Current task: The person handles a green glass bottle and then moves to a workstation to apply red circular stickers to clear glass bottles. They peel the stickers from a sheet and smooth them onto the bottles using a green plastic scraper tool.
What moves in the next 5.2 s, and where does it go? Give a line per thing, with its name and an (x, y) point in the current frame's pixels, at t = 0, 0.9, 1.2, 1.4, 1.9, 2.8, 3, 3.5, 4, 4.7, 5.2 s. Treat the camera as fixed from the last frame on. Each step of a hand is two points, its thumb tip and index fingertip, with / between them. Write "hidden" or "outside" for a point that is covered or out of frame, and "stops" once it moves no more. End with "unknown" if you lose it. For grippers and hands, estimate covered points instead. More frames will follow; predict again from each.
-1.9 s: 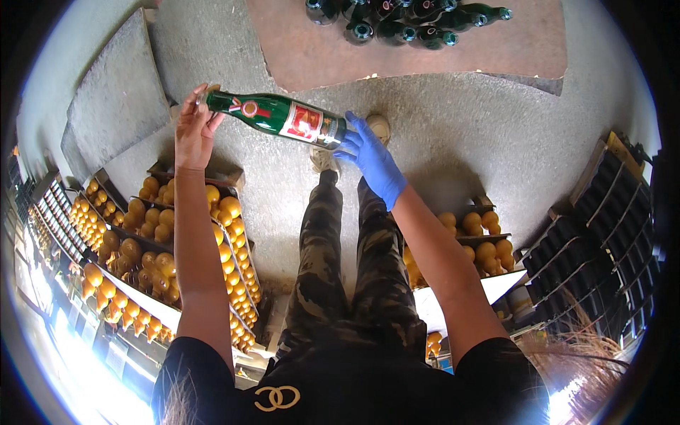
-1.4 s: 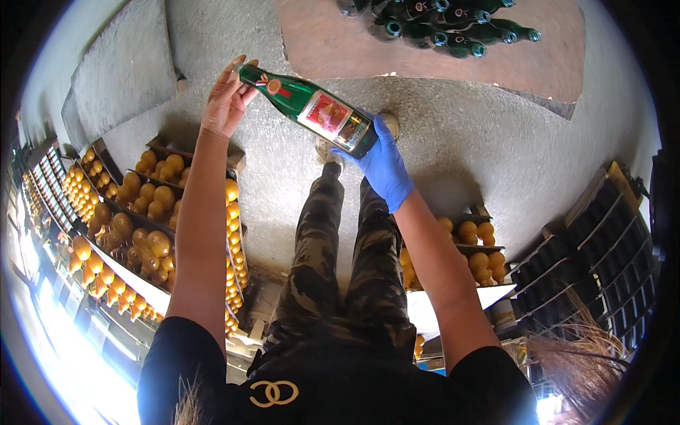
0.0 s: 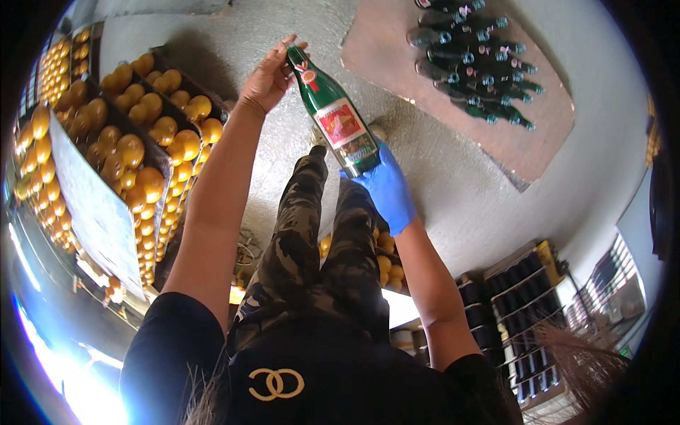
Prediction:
green glass bottle with red label: (333, 114) (176, 312) (175, 339) (177, 343) (180, 347) (185, 347) (185, 349) (188, 331) (189, 331) (191, 328) (186, 336)
left hand: (282, 47)/(294, 39) (126, 294)/(102, 241) (131, 318)/(113, 281) (130, 321)/(117, 294) (134, 324)/(119, 300) (137, 321)/(122, 293) (138, 322)/(122, 294) (137, 320)/(120, 292) (132, 320)/(115, 290) (137, 318)/(120, 289) (128, 319)/(115, 302)
right hand: (384, 146)/(364, 133) (231, 359)/(224, 313) (210, 383)/(212, 337) (198, 372)/(209, 339) (183, 361)/(176, 336) (185, 368)/(167, 337) (182, 377)/(165, 341) (176, 369)/(146, 349) (175, 372)/(169, 371) (153, 306)/(130, 297) (154, 355)/(158, 330)

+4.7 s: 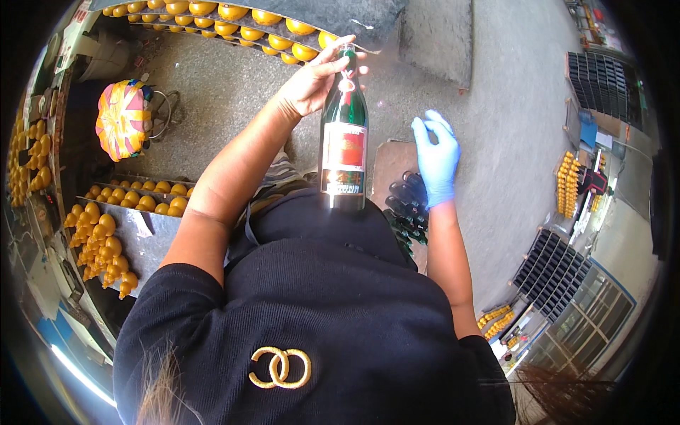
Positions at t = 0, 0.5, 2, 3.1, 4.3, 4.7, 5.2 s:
green glass bottle with red label: (344, 133) (344, 129) (403, 181) hidden hidden hidden hidden
left hand: (345, 60)/(356, 40) (348, 46)/(367, 38) (296, 179)/(293, 166) (269, 195)/(260, 189) (178, 178)/(177, 178) (118, 142)/(119, 143) (137, 141)/(137, 139)
right hand: (418, 126)/(429, 112) (396, 117)/(382, 111) (404, 182)/(406, 186) (396, 173)/(395, 176) (180, 32)/(180, 31) (157, 12)/(159, 12) (86, 23)/(88, 21)

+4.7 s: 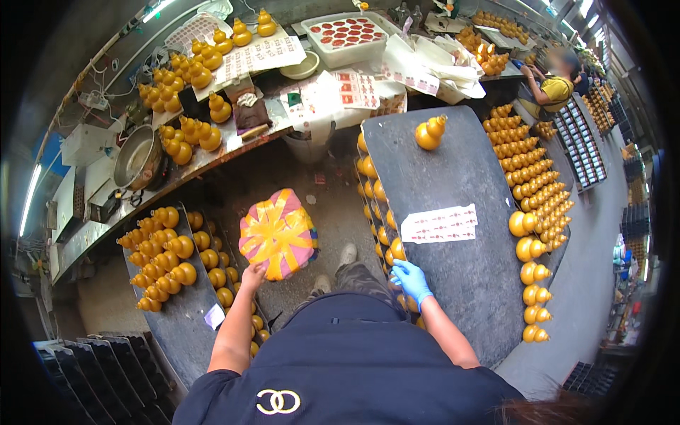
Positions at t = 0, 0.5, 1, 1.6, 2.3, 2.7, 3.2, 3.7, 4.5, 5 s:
sheet of red rectangular labels: (348, 92) (348, 92) (354, 106) (372, 59) (432, 57) stops
sheet of small round and pink decals: (391, 103) (391, 103) (391, 103) (395, 114) (399, 125) (379, 102) (346, 82) (345, 87) (342, 96) (342, 96)
sheet of gold labels: hidden hidden hidden (333, 131) (333, 131) (333, 131) (333, 131) (367, 101) (369, 19) outside
left hand: (265, 269)/(262, 264) (272, 275)/(272, 269) (237, 182)/(238, 181) (263, 140)/(263, 142) (280, 138)/(281, 141) (291, 140)/(292, 142) (298, 134)/(299, 137) (303, 117)/(309, 131) (316, 19)/(318, 13) outside
right hand: (394, 269)/(393, 262) (357, 162)/(356, 155) (375, 116)/(383, 125) (398, 49)/(398, 51) (401, 119)/(414, 119) (385, 100)/(389, 101) (335, 81)/(338, 79) (377, 29)/(375, 29) outside (381, 2)/(381, 1)

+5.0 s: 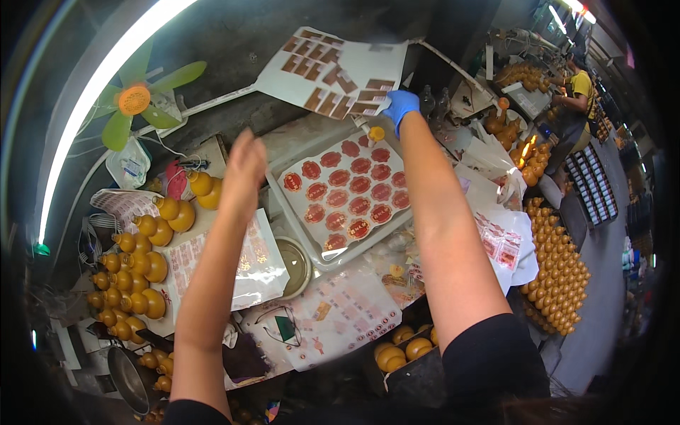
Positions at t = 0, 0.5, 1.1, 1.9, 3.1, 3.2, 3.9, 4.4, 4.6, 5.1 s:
sheet of gold labels: (331, 74) (292, 116) stops
clear glass bottle: hidden hidden hidden hidden (340, 364) (342, 371) (274, 418) (210, 362) (210, 367) (212, 369)
left hand: (242, 161)/(227, 148) (292, 352)/(294, 344) (293, 343)/(295, 333) (306, 396)/(309, 387) (294, 397)/(296, 394) (295, 396)/(297, 393) outside/(276, 406) (230, 373)/(196, 369) (231, 372)/(202, 368) (241, 391)/(213, 388)
right hand: (354, 100)/(353, 97) (364, 143)/(360, 141) (364, 415)/(362, 413) (343, 386)/(339, 380) (348, 363)/(350, 358) (350, 368)/(351, 363) (285, 407)/(281, 388) (212, 358)/(213, 336) (237, 339)/(235, 327) (308, 233)/(302, 198)

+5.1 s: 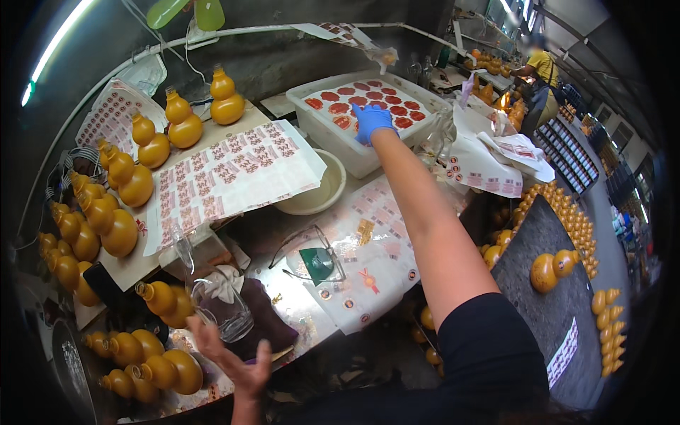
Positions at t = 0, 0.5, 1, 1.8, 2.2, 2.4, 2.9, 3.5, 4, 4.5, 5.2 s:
sheet of red circular stickers: (363, 106) (366, 107) (367, 105) (361, 170) (355, 192) (357, 197) stops
eyeglasses: (311, 258) (311, 258) (313, 246) (298, 307) (290, 319) (293, 330) (288, 346) outside hidden hidden hidden
green plastic scraper: (317, 263) (317, 263) (317, 263) (317, 263) (317, 263) (317, 263) (317, 263) (317, 263) (317, 263) (317, 263) (304, 255)
left hand: (261, 344)/(210, 321) (353, 283)/(341, 258) (339, 281)/(324, 258) (286, 351)/(284, 321) (276, 363)/(274, 332) (273, 366)/(277, 335) (307, 403)/(288, 338) outside unknown
right hand: (361, 141)/(355, 106) (353, 122)/(350, 108) (359, 113)/(359, 112) (383, 228)/(384, 228) (369, 270)/(365, 251) (367, 296)/(377, 254) (352, 387)/(339, 363) outside outside unknown

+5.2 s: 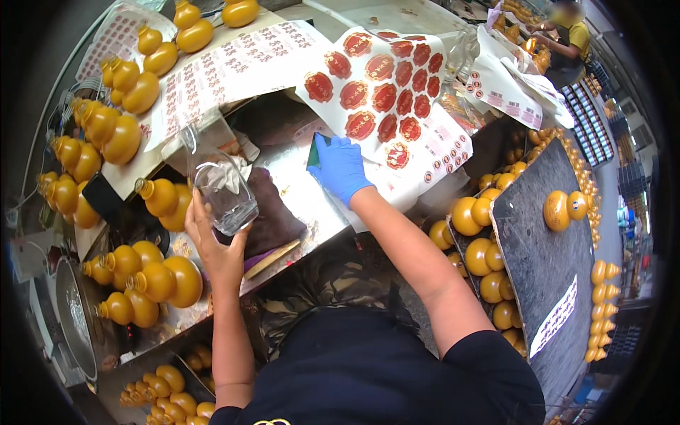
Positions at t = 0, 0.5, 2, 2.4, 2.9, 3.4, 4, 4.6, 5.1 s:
sheet of red circular stickers: (379, 90) (379, 82) (374, 91) (287, 115) stops
green plastic scraper: (318, 150) (358, 150) (342, 88) (349, 175) (350, 197) (293, 216) (298, 223) (298, 218) (300, 215)
red circular sticker: (318, 87) (318, 86) (282, 112) (280, 196) (276, 174) (221, 195) (229, 193) stops
left hand: (244, 227)/(194, 190) (325, 89)/(297, 97) (272, 115)/(279, 109) (273, 210)/(275, 186) (248, 220)/(190, 187) (242, 226)/(197, 191) (212, 199)/(207, 181) (205, 199)/(207, 181) (210, 203)/(206, 183)
right hand: (313, 171)/(321, 136) (372, 127)/(362, 127) (313, 62)/(315, 49) (284, 176)/(265, 160) (295, 169)/(296, 164) (243, 186)/(246, 183) (239, 194)/(247, 182) (238, 188)/(243, 189) (242, 183)/(246, 188)

